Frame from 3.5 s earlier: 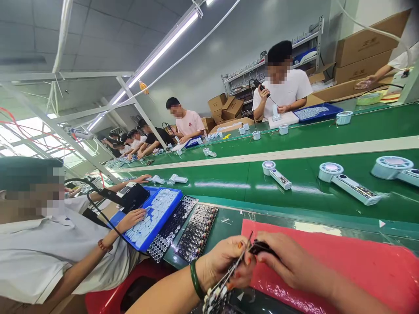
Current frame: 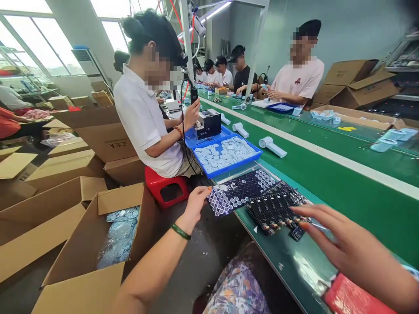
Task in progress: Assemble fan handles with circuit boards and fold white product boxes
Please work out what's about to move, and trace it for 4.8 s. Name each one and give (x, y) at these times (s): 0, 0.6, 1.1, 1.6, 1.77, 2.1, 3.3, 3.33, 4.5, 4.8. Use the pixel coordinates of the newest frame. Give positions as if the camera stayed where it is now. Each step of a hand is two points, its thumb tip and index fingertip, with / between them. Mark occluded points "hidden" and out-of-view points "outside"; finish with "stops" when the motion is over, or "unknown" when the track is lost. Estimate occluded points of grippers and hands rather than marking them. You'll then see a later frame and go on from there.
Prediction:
black panel of round circuit boards: (239, 191) (232, 194) (230, 191) (239, 180) (253, 179) (265, 181) stops
light blue handheld fan body: outside outside outside outside outside (405, 286) outside outside outside outside
left hand: (215, 189)/(211, 190) (219, 189)/(216, 188) (222, 187)/(220, 183) (226, 178)/(221, 173) (247, 192)/(246, 181) outside outside outside outside outside
right hand: (286, 215)/(275, 206) (224, 185)/(221, 182) (225, 182)/(223, 183) (356, 186)/(351, 185) outside outside outside outside outside outside

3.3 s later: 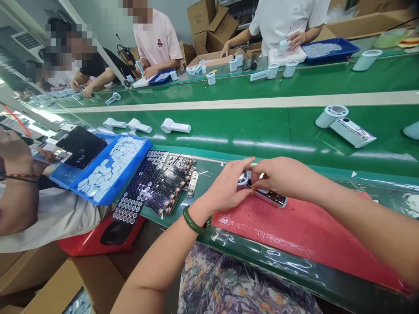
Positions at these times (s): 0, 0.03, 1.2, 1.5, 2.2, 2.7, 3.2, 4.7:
light blue handheld fan body: (261, 188) (260, 189) (251, 181) (256, 185) (257, 187) (264, 187) (326, 106) outside
light blue handheld fan body: (175, 127) (175, 127) (175, 127) (175, 127) (175, 127) (175, 127) (175, 127) (192, 129)
left hand: (251, 190)/(258, 163) (251, 190)/(258, 164) (248, 185)/(250, 168) (248, 186)/(249, 169) (247, 187)/(251, 164) (244, 186)/(258, 181) (292, 120)/(299, 121) (197, 123)/(197, 123)
right hand: (257, 183)/(258, 186) (257, 184)/(258, 187) (252, 181)/(249, 182) (252, 178)/(252, 182) (256, 180)/(254, 180) (305, 212)/(289, 208) (341, 219)/(323, 208) outside

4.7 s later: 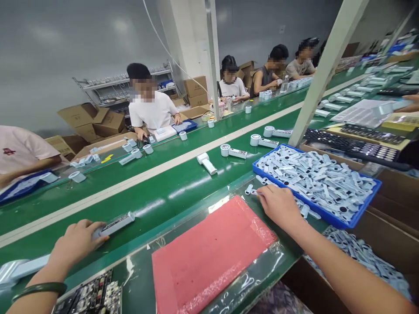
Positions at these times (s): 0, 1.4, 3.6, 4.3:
light blue handheld fan body: (108, 229) (216, 271) (178, 185) (178, 185)
light blue handheld fan body: (23, 269) (23, 269) (78, 245) (205, 252)
light blue handle cover with black dot: hidden (225, 270) (231, 226) (218, 244)
left hand: (105, 228)/(106, 227) (220, 276)/(221, 264) (120, 214)/(116, 204) (209, 266)/(203, 247)
right hand: (260, 195)/(257, 195) (226, 267)/(216, 252) (237, 227)/(229, 225) (223, 246)/(219, 246)

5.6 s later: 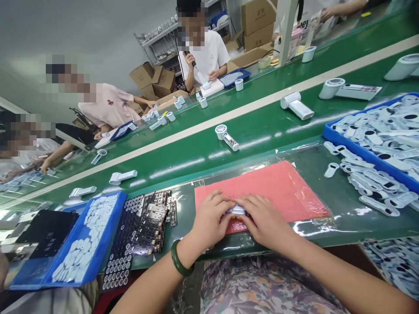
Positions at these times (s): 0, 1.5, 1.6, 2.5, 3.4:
light blue handheld fan body: (232, 210) (213, 142) stops
light blue handheld fan body: (123, 177) hidden hidden (230, 197) (226, 199)
light blue handle cover with black dot: (238, 209) (266, 187) (267, 190) (239, 196) (241, 197)
right hand: (243, 214)/(235, 203) (268, 189)/(267, 187) (269, 191)/(269, 189) (246, 197)/(247, 201) (242, 204)/(236, 191)

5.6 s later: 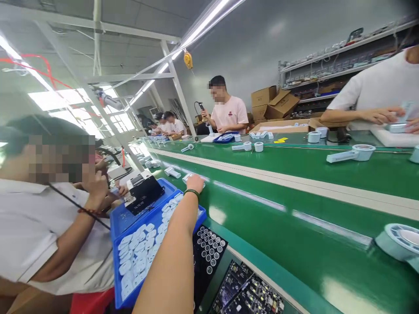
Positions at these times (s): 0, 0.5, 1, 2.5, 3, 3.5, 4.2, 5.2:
black panel of circuit board strips: (245, 295) (245, 295) (245, 295) (245, 295) (245, 295) outside outside outside
light blue handheld fan body: (195, 179) (265, 263) hidden hidden (364, 242) outside stops

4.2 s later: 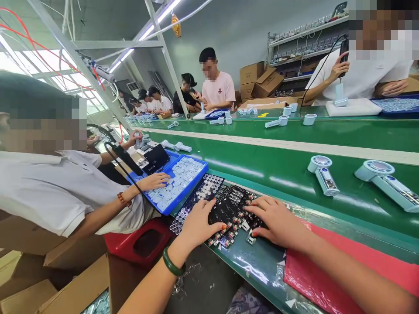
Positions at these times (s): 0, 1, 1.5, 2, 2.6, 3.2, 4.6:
black panel of circuit board strips: (226, 212) (238, 225) (264, 232) (364, 277) outside outside (378, 309)
single black circuit board strip: (253, 230) (313, 230) (336, 241) hidden hidden hidden hidden
left hand: (225, 225)/(216, 200) (228, 225)/(219, 206) (254, 216)/(252, 203) (328, 238)/(319, 246) (366, 251)/(334, 256) (402, 256)/(377, 261) (372, 258)/(339, 254)
right hand: (253, 229)/(245, 210) (303, 219)/(293, 210) (326, 220)/(309, 213) (346, 245)/(327, 246) (392, 264)/(363, 264) (406, 226)/(354, 233) (352, 261)/(353, 271)

